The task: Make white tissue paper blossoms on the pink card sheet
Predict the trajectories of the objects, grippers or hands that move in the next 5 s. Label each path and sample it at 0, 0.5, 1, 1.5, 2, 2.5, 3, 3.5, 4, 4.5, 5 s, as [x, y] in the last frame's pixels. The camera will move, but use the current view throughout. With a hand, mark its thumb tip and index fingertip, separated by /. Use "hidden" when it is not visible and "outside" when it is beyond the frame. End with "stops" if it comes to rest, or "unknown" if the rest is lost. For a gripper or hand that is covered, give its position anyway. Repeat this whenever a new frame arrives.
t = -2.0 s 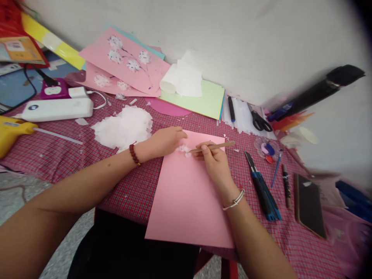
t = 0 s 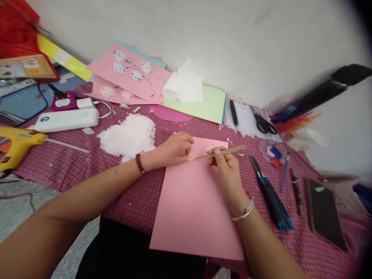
flat wooden stick: [219, 153] [218, 154] [216, 153] [214, 151] [226, 150] [227, 152] [223, 153] [220, 154] [208, 152] [206, 152] [206, 154]
small white tissue scrap: hidden hidden hidden hidden hidden hidden hidden [175, 137] [181, 116] [181, 116] [160, 115]
left hand: [188, 156]/[185, 157] [186, 157]/[185, 159] [187, 154]/[183, 156] [186, 143]/[188, 144] [182, 134]/[190, 144] [142, 104]/[140, 108] [138, 112]/[134, 112] [169, 129]/[173, 138] [181, 133]/[177, 118] [173, 127]/[164, 117] [155, 124]/[159, 121]
right hand: [216, 149]/[207, 153] [215, 149]/[207, 154] [211, 149]/[204, 155] [208, 148]/[201, 155] [222, 146]/[214, 148] [220, 150]/[214, 151] [217, 151]/[211, 152] [217, 151]/[209, 154] [205, 155]/[200, 159] [203, 156]/[198, 162] [202, 157]/[198, 162]

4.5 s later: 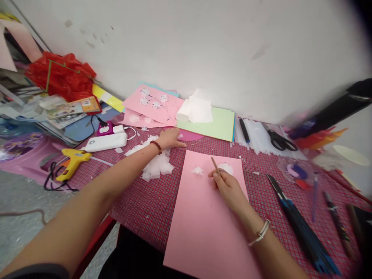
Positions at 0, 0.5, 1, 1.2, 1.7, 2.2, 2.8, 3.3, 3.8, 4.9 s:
flat wooden stick: [217, 170] [218, 171] [224, 170] [232, 170] [227, 174] [227, 173] [236, 168] [235, 169] [229, 173] [219, 175]
small white tissue scrap: [181, 136] [175, 135] [190, 142] [205, 163] [212, 179] [213, 179] [213, 172] [218, 173] [209, 178] [206, 174]
left hand: [186, 146]/[178, 136] [171, 143]/[173, 140] [185, 139]/[185, 143] [205, 156]/[204, 165] [209, 167]/[212, 179] [209, 169]/[210, 183] [205, 168]/[201, 173] [207, 173]/[212, 178] [207, 181]/[209, 176] [207, 169]/[202, 180]
right hand: [214, 173]/[210, 180] [214, 174]/[210, 179] [216, 174]/[214, 176] [221, 174]/[218, 171] [220, 182]/[212, 175] [216, 176]/[217, 181] [223, 172]/[222, 166] [219, 171]/[221, 176] [215, 179]/[213, 174] [207, 177]/[205, 175]

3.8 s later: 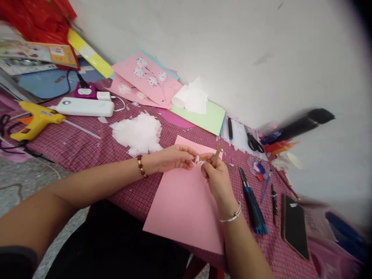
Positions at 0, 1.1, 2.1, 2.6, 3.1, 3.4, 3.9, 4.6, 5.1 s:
flat wooden stick: [215, 159] [206, 159] [213, 160] [209, 173] [210, 164] [214, 163] [212, 160] [210, 167] [221, 166]
left hand: [196, 162]/[198, 159] [198, 153]/[191, 162] [200, 157]/[185, 173] [201, 172]/[175, 184] [201, 180]/[188, 180] [191, 139]/[195, 164] [201, 166]/[209, 168] [200, 170]/[206, 175] [117, 97]/[109, 111]
right hand: [202, 162]/[200, 158] [196, 159]/[194, 158] [206, 158]/[205, 170] [198, 168]/[204, 186] [201, 160]/[201, 178] [207, 158]/[205, 172] [208, 156]/[208, 175] [204, 162]/[205, 183] [208, 159]/[205, 163]

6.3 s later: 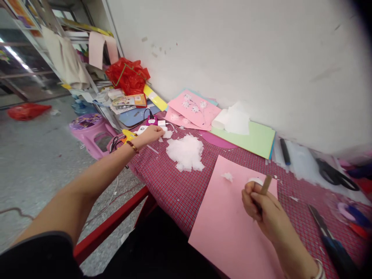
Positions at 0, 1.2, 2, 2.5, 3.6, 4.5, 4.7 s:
flat wooden stick: [263, 194] [256, 193] [257, 190] [258, 193] [255, 192] [264, 189] [265, 189]
left hand: [165, 135]/[162, 139] [231, 193]/[240, 197] [240, 193]/[242, 193] [228, 172]/[228, 175] [169, 162]/[165, 169] [181, 176]/[186, 176] [182, 174]/[184, 177]
right hand: [247, 193]/[249, 195] [237, 191]/[241, 199] [240, 188]/[242, 195] [240, 190]/[244, 199] [239, 188]/[244, 199] [249, 183]/[249, 193] [252, 182]/[249, 192]

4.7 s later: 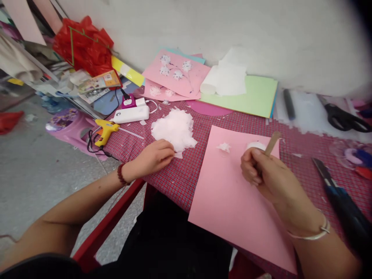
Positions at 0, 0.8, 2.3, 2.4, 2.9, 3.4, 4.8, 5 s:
flat wooden stick: [266, 155] [287, 151] [268, 150] [267, 150] [282, 148] [278, 148] [272, 149] [270, 149]
white tissue paper petal: hidden [232, 134] [228, 145] [229, 146] [235, 147] [234, 148] [230, 151] [229, 151]
left hand: [171, 157]/[175, 159] [236, 134]/[238, 134] [227, 138]/[233, 143] [226, 138]/[234, 143] [232, 139]/[235, 144] [234, 142]/[239, 146] [232, 142]/[229, 148] [233, 143]/[229, 149]
right hand: [251, 150]/[247, 162] [289, 139]/[266, 151] [255, 143]/[248, 152] [255, 143]/[247, 150] [270, 142]/[260, 152] [267, 142]/[257, 152] [260, 142]/[253, 151] [257, 142]/[251, 151]

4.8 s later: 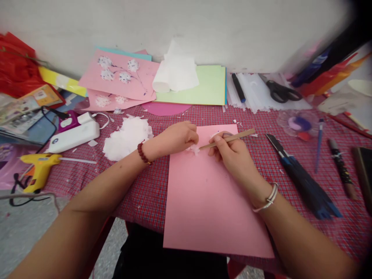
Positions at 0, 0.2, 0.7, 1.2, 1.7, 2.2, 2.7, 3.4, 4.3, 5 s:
flat wooden stick: [227, 139] [225, 140] [223, 140] [219, 142] [226, 141] [226, 142] [225, 141] stops
white tissue paper square: hidden hidden [153, 157] [153, 157] [153, 157] [147, 159] [141, 161] [158, 141] [181, 146] [182, 148]
left hand: [194, 141]/[193, 147] [194, 141]/[194, 148] [190, 134]/[195, 138] [187, 132]/[194, 133] [147, 114]/[154, 113] [141, 171]/[137, 170] [133, 160]/[134, 158] [154, 138]/[153, 139] [179, 141]/[177, 142] [175, 147]/[176, 149]

